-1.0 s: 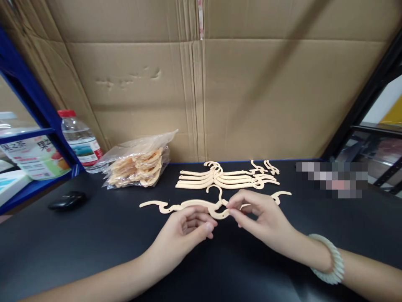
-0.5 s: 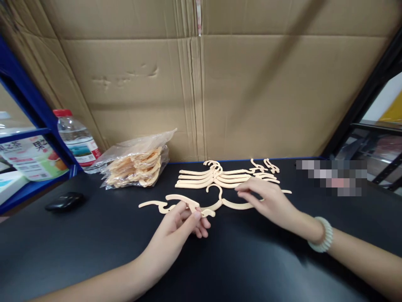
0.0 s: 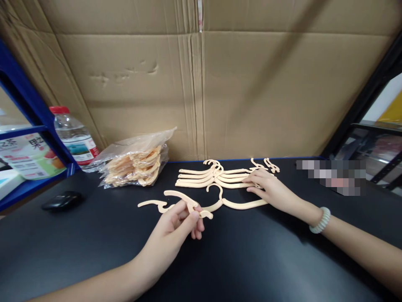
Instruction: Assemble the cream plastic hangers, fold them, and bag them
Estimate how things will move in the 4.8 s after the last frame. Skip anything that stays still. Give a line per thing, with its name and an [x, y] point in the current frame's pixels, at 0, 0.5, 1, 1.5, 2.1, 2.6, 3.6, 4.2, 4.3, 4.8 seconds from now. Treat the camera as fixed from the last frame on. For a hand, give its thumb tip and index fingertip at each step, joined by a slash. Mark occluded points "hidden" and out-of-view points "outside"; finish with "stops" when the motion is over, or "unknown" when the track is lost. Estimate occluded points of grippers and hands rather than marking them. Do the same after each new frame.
cream plastic hanger: [215, 180] [217, 180] [219, 176] [219, 172] [234, 166] [229, 171] [217, 175] [221, 159] [225, 157] [216, 183]
cream hanger end piece: [190, 203] [183, 208] [183, 202] [166, 186] [157, 173] [163, 174] [159, 181] [156, 179] [159, 173] [134, 226]
left hand: [204, 210]/[202, 217] [208, 215]/[201, 222] [205, 214]/[203, 216] [192, 197]/[187, 199] [177, 182]/[173, 183] [178, 188]/[175, 188] [178, 197]/[168, 195] [172, 200]/[167, 193] [179, 205]/[174, 201] [186, 214]/[199, 209]
right hand: [248, 187]/[242, 185] [247, 187]/[247, 189] [249, 184]/[249, 186] [253, 180]/[249, 177] [258, 178]/[253, 175] [257, 178]/[252, 176] [257, 185]/[249, 183] [254, 182]/[249, 179] [256, 181]/[252, 178] [254, 196]/[253, 201]

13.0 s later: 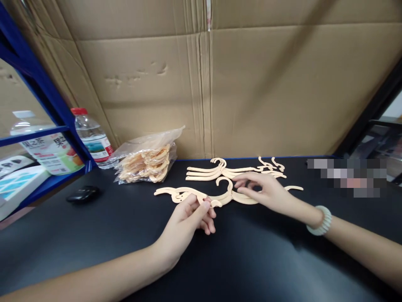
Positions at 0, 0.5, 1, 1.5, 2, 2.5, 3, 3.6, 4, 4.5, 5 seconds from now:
cream plastic hanger: [222, 173] [222, 173] [243, 155] [250, 174] [249, 178] [249, 180] [240, 184] [233, 168] [233, 170] [229, 197] [232, 196]
cream hanger end piece: [199, 196] [194, 197] [172, 179] [171, 179] [174, 180] [172, 182] [166, 183] [160, 188] [162, 198] [172, 203] [173, 193]
left hand: [213, 200]/[211, 209] [213, 205]/[210, 211] [194, 190]/[192, 193] [190, 189]/[187, 192] [191, 191]/[187, 195] [192, 193]/[185, 197] [187, 195]/[176, 196] [181, 193]/[175, 192] [215, 248]/[228, 248] [211, 251]/[220, 215] [212, 253]/[219, 211]
right hand: [239, 190]/[233, 185] [247, 178]/[248, 179] [264, 171]/[260, 169] [268, 180]/[264, 177] [269, 181]/[264, 179] [270, 183]/[264, 180] [267, 187]/[261, 185] [264, 190]/[258, 184] [260, 190]/[257, 188] [263, 205]/[262, 210] [265, 197]/[255, 186]

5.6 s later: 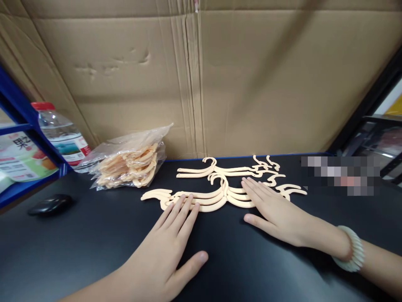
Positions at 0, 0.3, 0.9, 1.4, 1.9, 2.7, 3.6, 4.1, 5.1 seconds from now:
cream plastic hanger: [214, 170] [214, 170] [214, 170] [214, 170] [214, 170] [214, 170] [214, 170] [215, 170] [246, 171]
cream hanger end piece: [273, 164] [273, 164] [273, 164] [273, 164] [275, 164] [292, 150] [199, 223] [183, 220] [142, 188]
left hand: [204, 252]/[202, 206] [206, 248]/[203, 204] [206, 251]/[203, 207] [206, 254]/[210, 213] [203, 252]/[210, 216] [197, 254]/[214, 226] [209, 225]/[211, 234] [209, 228]/[201, 235] [173, 197]/[169, 200]
right hand: [244, 217]/[241, 184] [245, 215]/[240, 182] [247, 216]/[241, 183] [278, 164]/[267, 161] [278, 167]/[272, 169] [294, 152]/[288, 150] [231, 220]/[229, 213] [247, 177]/[245, 177] [264, 179]/[261, 177]

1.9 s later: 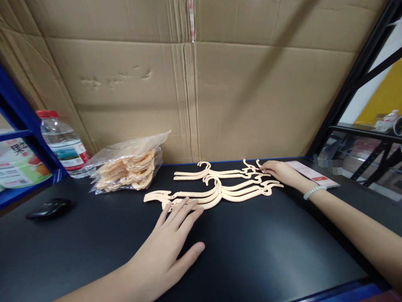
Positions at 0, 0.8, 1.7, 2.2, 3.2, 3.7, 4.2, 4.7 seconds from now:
cream plastic hanger: [208, 174] [208, 174] [208, 174] [210, 173] [235, 172] [231, 173] [234, 176] [233, 178]
cream hanger end piece: [261, 167] [273, 154] [197, 212] [185, 209] [153, 185] [155, 181] [159, 183] [158, 186]
left hand: [200, 240]/[206, 211] [195, 240]/[209, 217] [206, 214]/[207, 224] [205, 217]/[198, 224] [175, 193]/[171, 196] [174, 192]/[172, 195] [176, 196]/[173, 200] [176, 199]/[169, 202]
right hand: [264, 169]/[259, 172] [276, 156]/[271, 155] [223, 210]/[222, 206] [238, 179]/[236, 179] [250, 178]/[248, 177] [251, 180]/[249, 179] stops

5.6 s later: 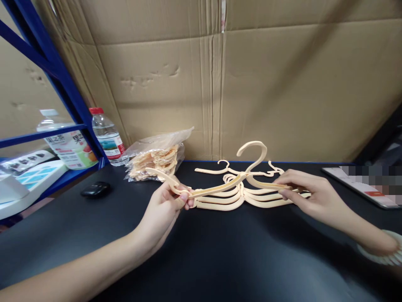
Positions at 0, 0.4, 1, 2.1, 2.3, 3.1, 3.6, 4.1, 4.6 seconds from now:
cream plastic hanger: [245, 174] [247, 156] [242, 184] [246, 200] [247, 199] stops
cream hanger end piece: [171, 180] [168, 174] hidden [177, 200] [180, 196] [181, 196] [184, 200] stops
left hand: [195, 194]/[184, 193] [196, 195]/[192, 193] [208, 220]/[218, 213] [205, 216]/[220, 209] [206, 218]/[220, 204] [211, 224]/[223, 204] [215, 246]/[236, 239] stops
right hand: [279, 187]/[274, 189] [278, 185]/[275, 186] [279, 203]/[278, 204] [286, 205]/[286, 205] [287, 203]/[287, 204] [284, 193]/[285, 193] [300, 173]/[293, 175] [295, 172]/[286, 171] [290, 176]/[279, 172]

